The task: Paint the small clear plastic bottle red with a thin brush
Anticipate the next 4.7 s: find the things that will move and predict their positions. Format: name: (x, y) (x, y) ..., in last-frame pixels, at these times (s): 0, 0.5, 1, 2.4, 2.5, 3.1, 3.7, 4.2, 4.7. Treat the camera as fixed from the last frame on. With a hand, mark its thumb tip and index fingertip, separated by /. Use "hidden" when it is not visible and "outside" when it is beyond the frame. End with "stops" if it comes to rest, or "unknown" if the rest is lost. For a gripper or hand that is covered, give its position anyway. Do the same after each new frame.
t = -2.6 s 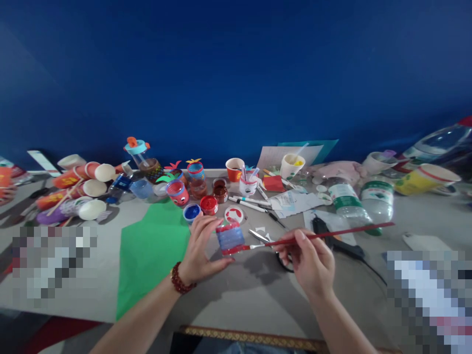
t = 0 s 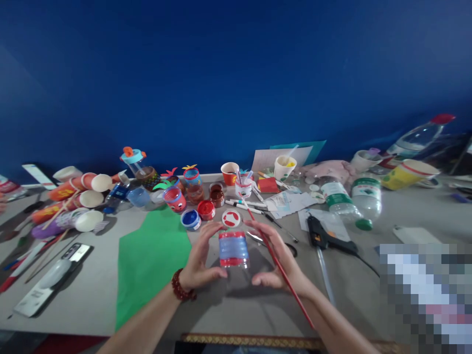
small clear plastic bottle with blue and red painted bands: (233, 249) (238, 251) (238, 253) (229, 242) stops
thin long red paintbrush: (280, 268) (271, 266) (266, 267) (302, 249) (303, 249) (307, 244) (312, 244) (310, 244) (306, 236)
left hand: (226, 278)/(221, 228) (230, 282)/(227, 229) (237, 277)/(233, 232) (231, 256)/(225, 225) stops
right hand: (255, 279)/(255, 225) (245, 274)/(247, 231) (243, 272)/(240, 232) (275, 249)/(269, 255) (277, 248)/(271, 253) (282, 243)/(276, 249) (288, 241)/(281, 247) (288, 242)/(281, 248) (295, 232)/(283, 235)

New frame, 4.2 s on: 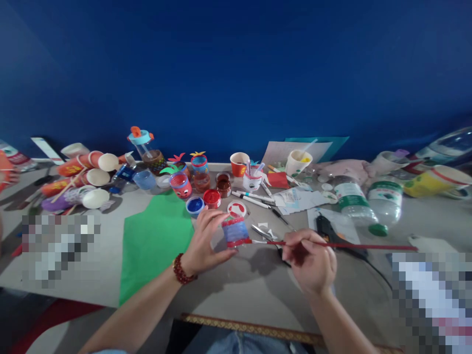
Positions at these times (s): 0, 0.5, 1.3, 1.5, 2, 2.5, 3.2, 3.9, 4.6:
thin long red paintbrush: (324, 245) (320, 236) (322, 239) (320, 239) (317, 237) (312, 236) (312, 233) (311, 232) (308, 234)
right hand: (299, 240)/(291, 245) (308, 230)/(295, 232) (294, 231)/(286, 240) (293, 231)/(284, 239) (295, 228)/(288, 237) (292, 227)/(285, 237) (295, 223)/(290, 234) stops

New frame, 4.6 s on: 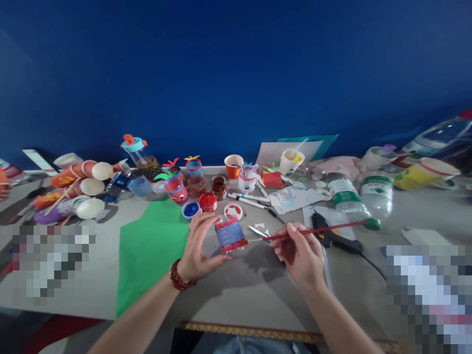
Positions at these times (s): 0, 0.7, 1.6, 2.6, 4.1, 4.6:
thin long red paintbrush: (301, 233) (323, 244) (305, 256) (305, 252) (319, 241) (309, 259)
right hand: (288, 223)/(284, 234) (297, 231)/(289, 240) (278, 243)/(268, 250) (280, 242)/(269, 248) (294, 229)/(285, 239) (279, 233)/(267, 225)

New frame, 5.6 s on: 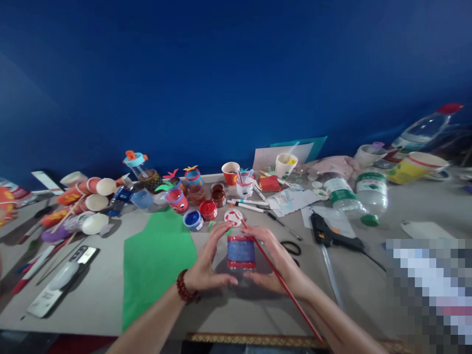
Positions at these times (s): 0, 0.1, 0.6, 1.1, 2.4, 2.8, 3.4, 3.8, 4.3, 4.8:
small clear plastic bottle with blue and red painted bands: (240, 252) (241, 252) (237, 249) (230, 239) (231, 241) (230, 241) stops
thin long red paintbrush: (279, 275) (279, 276) (284, 270) (303, 260) (301, 265) (303, 264) (307, 259) (306, 260) (308, 260) (309, 253)
left hand: (235, 288)/(229, 229) (237, 285)/(231, 230) (238, 277)/(230, 230) (235, 261)/(223, 223) (238, 265)/(227, 225) (235, 264)/(224, 224) (234, 264)/(222, 224) (232, 265)/(221, 224) (230, 264)/(219, 224) (228, 266)/(217, 224)
right hand: (244, 273)/(245, 233) (244, 273)/(244, 233) (254, 267)/(254, 228) (288, 254)/(282, 263) (275, 258)/(270, 266) (278, 257)/(272, 263) (283, 256)/(277, 258) (282, 256)/(278, 260) (283, 255)/(278, 259) (286, 250)/(282, 253)

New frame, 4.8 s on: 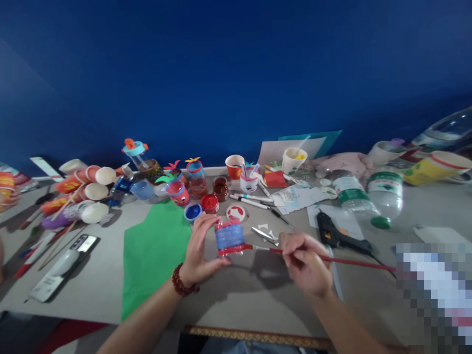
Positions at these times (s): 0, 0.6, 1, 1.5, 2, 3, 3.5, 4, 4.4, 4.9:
small clear plastic bottle with blue and red painted bands: (229, 238) (226, 236) (232, 237) (236, 242) (240, 251) stops
thin long red paintbrush: (319, 257) (324, 249) (317, 272) (277, 271) (268, 269) (275, 269) (268, 268) (276, 269) stops
left hand: (229, 264)/(219, 220) (221, 263)/(213, 218) (231, 265)/(220, 219) (239, 265)/(229, 224) (245, 273)/(238, 230) (240, 280)/(231, 228) (244, 276)/(234, 229) (241, 286)/(230, 229) (244, 280)/(233, 230) (241, 280)/(233, 228)
right hand: (293, 252)/(288, 255) (303, 239)/(301, 243) (280, 237)/(269, 226) (254, 260)/(252, 227) (251, 262)/(243, 238) (248, 269)/(249, 233) (250, 265)/(244, 237) (248, 271)/(250, 233) (250, 267)/(246, 238) (252, 265)/(248, 237)

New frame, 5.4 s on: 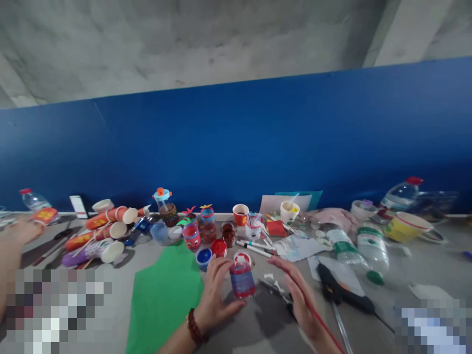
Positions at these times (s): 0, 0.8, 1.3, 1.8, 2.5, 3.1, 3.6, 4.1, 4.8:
small clear plastic bottle with blue and red painted bands: (242, 279) (241, 278) (240, 276) (243, 278) (243, 279) (247, 278) (244, 258) (240, 238) (243, 255)
thin long red paintbrush: (310, 305) (291, 205) (292, 214) (290, 263) (284, 283) (288, 286) (287, 278) (279, 258) (282, 277)
left hand: (244, 305)/(234, 264) (243, 300)/(233, 263) (243, 296)/(233, 261) (246, 306)/(233, 262) (248, 304)/(238, 262) (246, 299)/(238, 261) (245, 298)/(232, 259) (235, 293)/(236, 288) (173, 246)/(180, 263)
right hand: (285, 274)/(272, 262) (271, 201)/(268, 210) (272, 209)/(270, 218) (261, 246)/(256, 248) (250, 264)/(249, 265) (252, 267)/(251, 269) (251, 256)/(252, 259) (248, 236)/(249, 237) (250, 253)/(251, 256)

